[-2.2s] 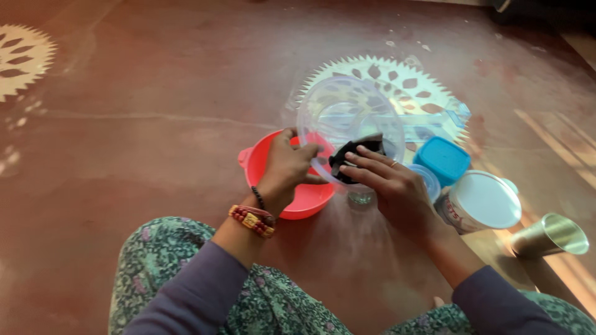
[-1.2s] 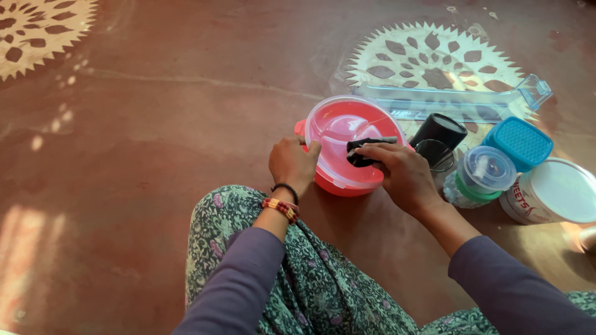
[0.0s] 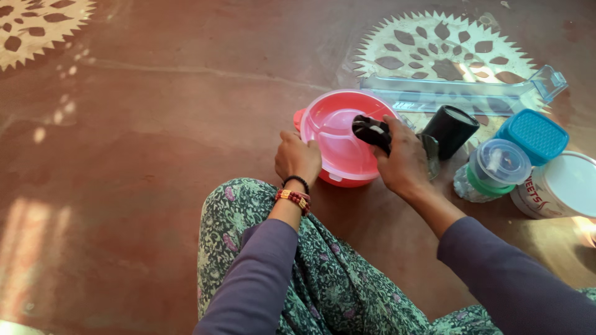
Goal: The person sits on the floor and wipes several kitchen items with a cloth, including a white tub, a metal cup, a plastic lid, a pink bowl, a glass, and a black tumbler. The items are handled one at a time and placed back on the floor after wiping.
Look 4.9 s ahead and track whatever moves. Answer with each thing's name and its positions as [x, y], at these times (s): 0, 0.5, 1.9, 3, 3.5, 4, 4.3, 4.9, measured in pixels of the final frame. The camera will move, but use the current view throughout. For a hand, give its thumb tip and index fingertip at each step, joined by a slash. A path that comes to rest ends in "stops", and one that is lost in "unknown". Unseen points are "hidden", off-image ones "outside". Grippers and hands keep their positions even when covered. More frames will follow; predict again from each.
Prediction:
black cloth: [372, 132] [344, 126] [371, 105] [427, 128] [447, 152] [442, 156] [443, 167] [438, 170]
clear divided plastic lid: [346, 136] [322, 129] [306, 123] [316, 119] stops
pink plastic bowl: [346, 144] [322, 136] [309, 132] [317, 128] stops
ribbed drinking glass: [427, 155] [427, 155] [427, 155] [407, 144] [422, 170] [433, 175] [432, 182] [432, 182]
left hand: [311, 141]/[295, 139] [282, 135]/[272, 137] [346, 112]/[340, 94] [397, 150]/[380, 140] [409, 163]/[411, 164] [437, 183]/[424, 151] [436, 190]/[426, 168] [435, 185]/[437, 158]
right hand: [375, 148]/[386, 116] [352, 139]/[356, 113] [371, 117]/[378, 102] [429, 140]/[432, 123] [446, 162]/[449, 138] [445, 166]/[447, 149] [443, 158]/[446, 163] [429, 179]/[429, 178]

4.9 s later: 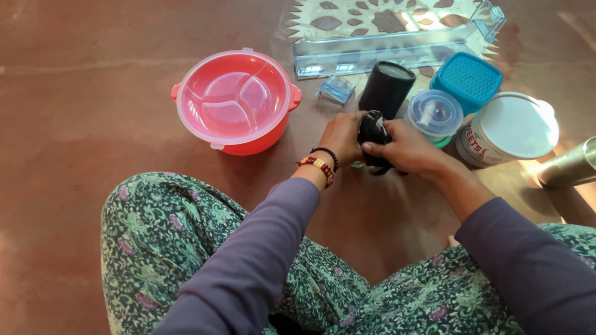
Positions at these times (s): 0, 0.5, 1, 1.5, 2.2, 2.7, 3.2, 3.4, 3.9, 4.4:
black cloth: [373, 136] [360, 139] [367, 136] [403, 105] [412, 102] [413, 113] [406, 136] [397, 145] [408, 129] [402, 117]
ribbed drinking glass: [360, 149] [363, 144] [353, 144] [366, 100] [379, 111] [381, 109] [395, 84] [388, 88] [381, 107] [372, 118]
left hand: [372, 151]/[371, 123] [367, 159]/[363, 123] [367, 154]/[352, 127] [386, 93]/[356, 92] [391, 89]/[381, 102] [399, 104]/[360, 81] [418, 104]/[376, 55] [403, 111]/[367, 58] [382, 129]/[366, 83] [375, 137]/[358, 102]
right hand: [365, 146]/[367, 144] [365, 159]/[368, 144] [362, 147]/[358, 134] [401, 111]/[401, 106] [405, 102]/[399, 90] [419, 99]/[401, 93] [428, 97]/[406, 100] [410, 110]/[392, 113] [410, 110]/[400, 110] [389, 118]/[388, 114]

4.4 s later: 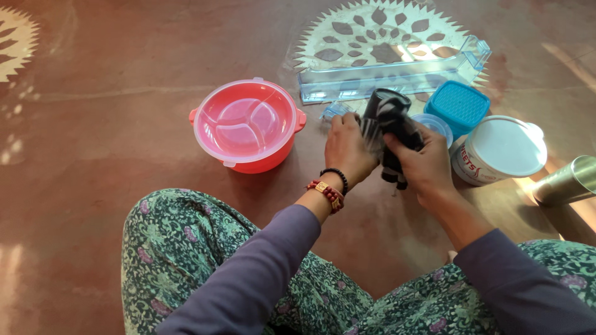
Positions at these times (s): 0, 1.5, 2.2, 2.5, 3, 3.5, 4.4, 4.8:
black cloth: [398, 135] [371, 146] [378, 144] [399, 118] [463, 109] [446, 141] [457, 113] [426, 132]
ribbed drinking glass: [370, 136] [346, 168] [344, 161] [343, 158] [341, 152] stops
left hand: [374, 154]/[356, 121] [363, 166]/[346, 142] [365, 154]/[353, 137] [388, 134]/[376, 113] [427, 157]/[402, 117] [430, 169]/[393, 127] [419, 167]/[413, 117] [422, 164]/[414, 120]
right hand: [386, 136]/[385, 132] [364, 152]/[363, 148] [367, 150]/[365, 146] [392, 132]/[394, 118] [454, 118]/[463, 103] [449, 123]/[438, 128] [448, 121]/[461, 100] [426, 142]/[430, 119]

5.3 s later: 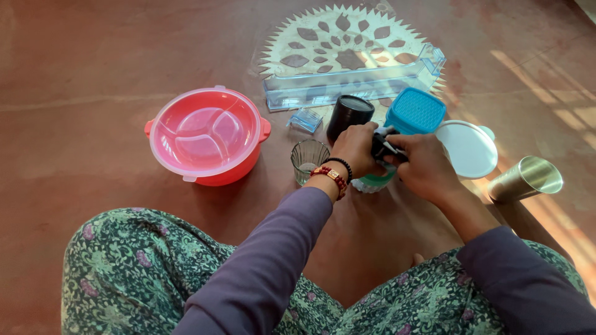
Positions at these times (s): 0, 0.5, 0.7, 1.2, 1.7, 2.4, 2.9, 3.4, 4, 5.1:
right hand: [393, 159]/[388, 145] [399, 150]/[394, 128] [398, 154]/[383, 140] [394, 160]/[376, 143] [408, 151]/[391, 141] [392, 159]/[377, 143] [411, 156]/[388, 142] [394, 163]/[377, 153] [402, 159]/[380, 136] [402, 164]/[380, 143]

